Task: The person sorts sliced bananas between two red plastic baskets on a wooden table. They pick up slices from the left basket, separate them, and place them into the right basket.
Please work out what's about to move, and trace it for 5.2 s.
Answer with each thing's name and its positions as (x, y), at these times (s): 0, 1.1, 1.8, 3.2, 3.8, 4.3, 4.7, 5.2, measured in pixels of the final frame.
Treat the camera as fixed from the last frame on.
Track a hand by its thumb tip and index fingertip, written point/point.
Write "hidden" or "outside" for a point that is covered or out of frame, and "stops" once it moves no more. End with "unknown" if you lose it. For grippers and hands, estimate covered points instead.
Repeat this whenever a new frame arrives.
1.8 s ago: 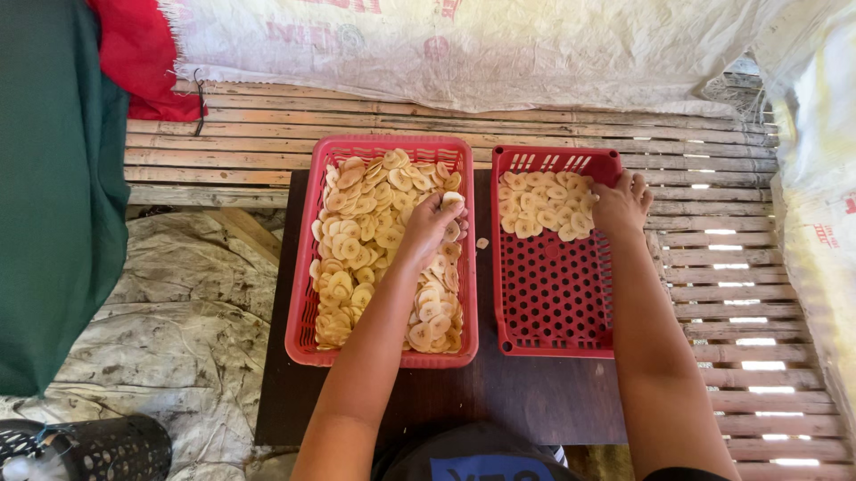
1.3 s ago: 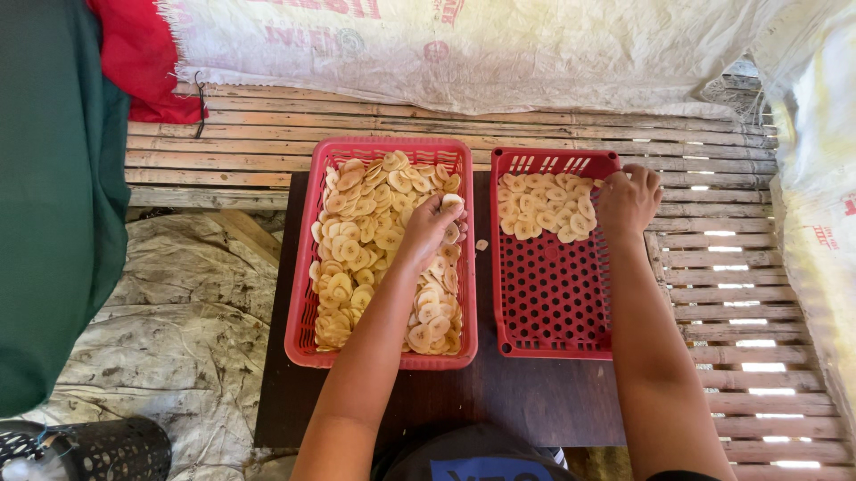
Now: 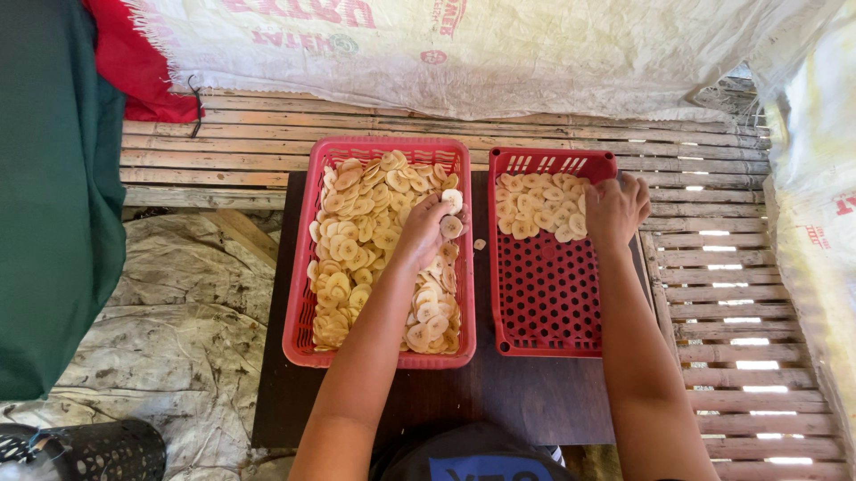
white printed sack sheet: (455, 56) (455, 56) (455, 56) (433, 76) stops
handful of banana slices: (451, 212) (450, 214) (451, 209) hidden (433, 144) (453, 149) (443, 169) (453, 170)
left hand: (448, 201)/(457, 199) (454, 198)/(457, 199) (447, 198)/(448, 193) (432, 136)/(406, 96) (427, 128)/(427, 115) (458, 151)/(454, 123) (442, 151)/(448, 139) (439, 146)/(436, 128)
right hand: (587, 190)/(597, 194) (584, 187)/(588, 182) (577, 182)/(578, 153) (513, 189)/(508, 179) (474, 156)/(474, 152) (467, 151)/(471, 146) (516, 170)/(519, 169) (509, 183)/(517, 178)

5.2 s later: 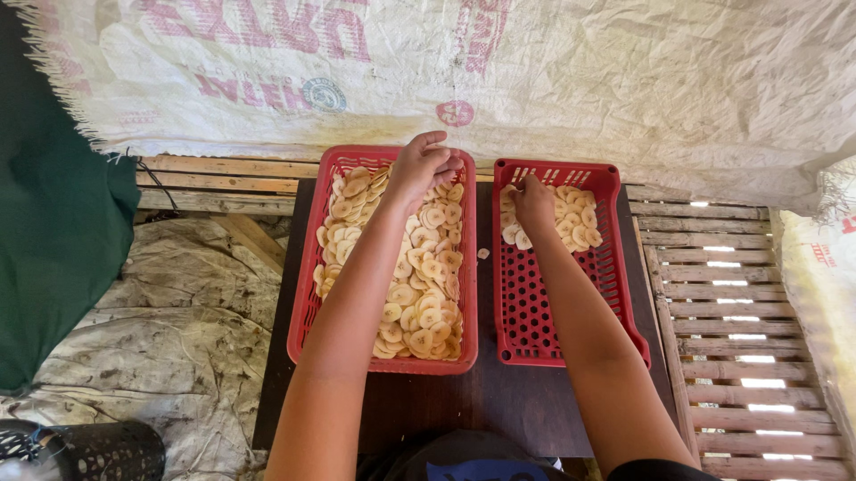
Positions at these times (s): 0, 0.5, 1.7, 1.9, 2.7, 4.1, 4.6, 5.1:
banana slice: hidden hidden hidden hidden hidden (479, 187) (505, 183) (506, 240)
left hand: (445, 152)/(443, 135) (454, 134)/(460, 139) (449, 164)/(447, 166) (442, 209)/(434, 200) (469, 175)/(470, 166) (465, 188)/(471, 171) (457, 179)/(463, 168) (455, 167)/(459, 155)
right hand: (514, 191)/(521, 186) (482, 177)/(480, 164) (514, 204)/(517, 203) (516, 193)/(517, 192) (474, 171)/(475, 171) (481, 184)/(486, 175) (511, 183)/(515, 181) (512, 225)/(508, 221)

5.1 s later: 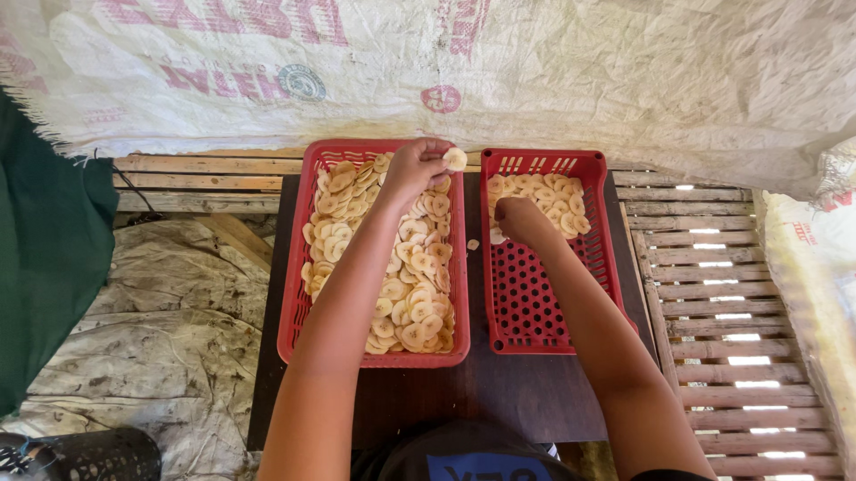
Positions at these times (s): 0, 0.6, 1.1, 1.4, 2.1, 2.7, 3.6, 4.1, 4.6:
white printed sack sheet: (425, 73) (425, 73) (425, 73) (435, 75) (438, 67) (445, 63) (442, 58) (436, 59) (435, 68)
small stack of banana slices: (455, 159) (476, 159) (515, 220) (513, 237) hidden hidden hidden hidden hidden
left hand: (445, 161)/(449, 149) (465, 165)/(466, 149) (450, 127)/(455, 96) (432, 111)/(441, 60) (417, 132)/(421, 87) (403, 106)/(422, 76) (396, 100)/(410, 63) (367, 136)/(376, 116) (377, 132)/(361, 130)
right hand: (503, 219)/(499, 214) (489, 159)/(487, 155) (518, 212)/(513, 213) (524, 226)/(520, 222) (490, 147)/(496, 117) (538, 139)/(545, 100) (563, 118)/(562, 131) (548, 145)/(546, 147) (545, 146)/(544, 152)

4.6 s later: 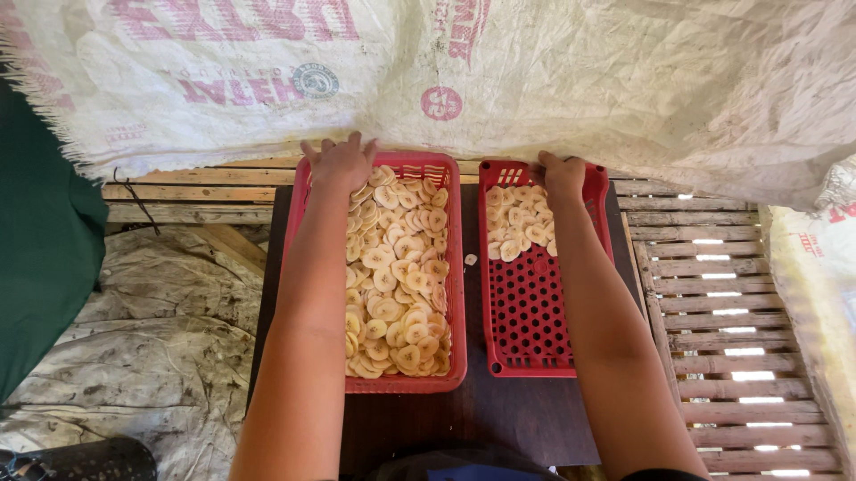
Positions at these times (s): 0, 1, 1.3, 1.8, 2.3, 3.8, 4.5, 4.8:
white printed sack sheet: (431, 76) (429, 61) (432, 56) (421, 71) (421, 76) stops
left hand: (373, 140)/(357, 138) (418, 138)/(395, 110) (432, 136)/(466, 109) (455, 144)/(460, 143) (472, 156)/(470, 155) (399, 187)/(395, 175) (362, 119)/(370, 77) (378, 113)/(377, 87)
right hand: (543, 152)/(542, 158) (521, 156)/(534, 167) (515, 153)/(516, 163) (504, 162)/(508, 160) (501, 145)/(499, 147) (515, 152)/(532, 179) (519, 154)/(528, 168) (500, 125)/(503, 126)

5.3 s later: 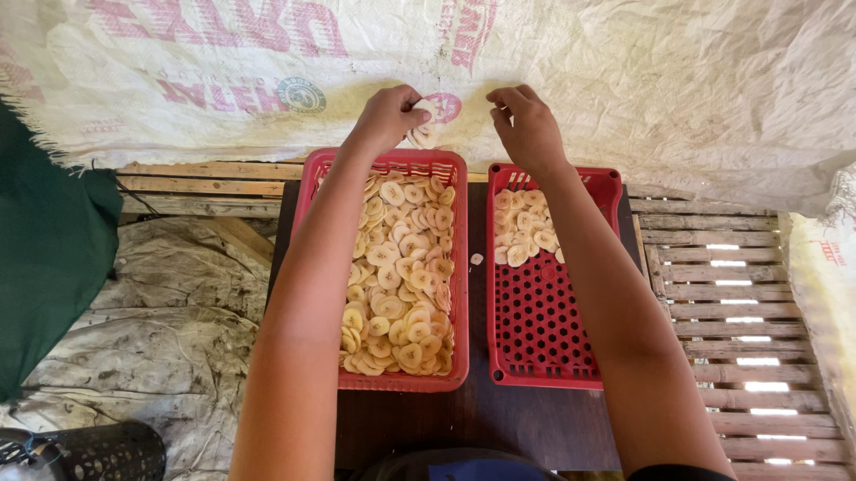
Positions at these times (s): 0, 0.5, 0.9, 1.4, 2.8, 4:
clump of banana slices: (420, 123) (439, 161) (442, 177) (423, 199) (453, 211) hidden
left hand: (428, 114)/(421, 109) (445, 137)/(451, 145) (427, 147)/(444, 156) (409, 173)/(423, 190) (467, 184)/(468, 187) (441, 179)/(443, 171)
right hand: (496, 112)/(492, 101) (447, 142)/(444, 126) (444, 148)/(453, 137) (429, 184)/(431, 179) (495, 193)/(491, 191) (529, 207)/(533, 201)

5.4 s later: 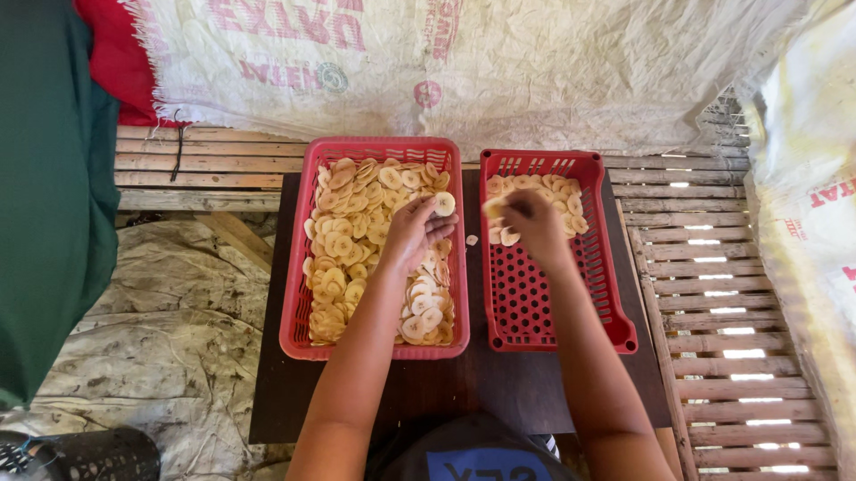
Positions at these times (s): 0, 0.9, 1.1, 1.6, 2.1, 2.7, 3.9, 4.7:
clump of banana slices: (443, 204) (453, 209) (453, 211) (456, 210) (458, 209) (454, 204) (463, 208) (456, 219)
left hand: (431, 199)/(443, 202) (440, 204)/(451, 206) (440, 204)/(452, 208) (442, 206)/(450, 209) (448, 207)/(451, 209) (445, 207)/(451, 206) (450, 217)/(454, 219) (452, 221)/(459, 212)
right hand: (504, 209)/(506, 204) (470, 210)/(472, 194) (464, 210)/(463, 197) (464, 210)/(462, 195) (455, 222)/(457, 198) (454, 222)/(459, 195) (551, 230)/(551, 226) (547, 206)/(545, 202)

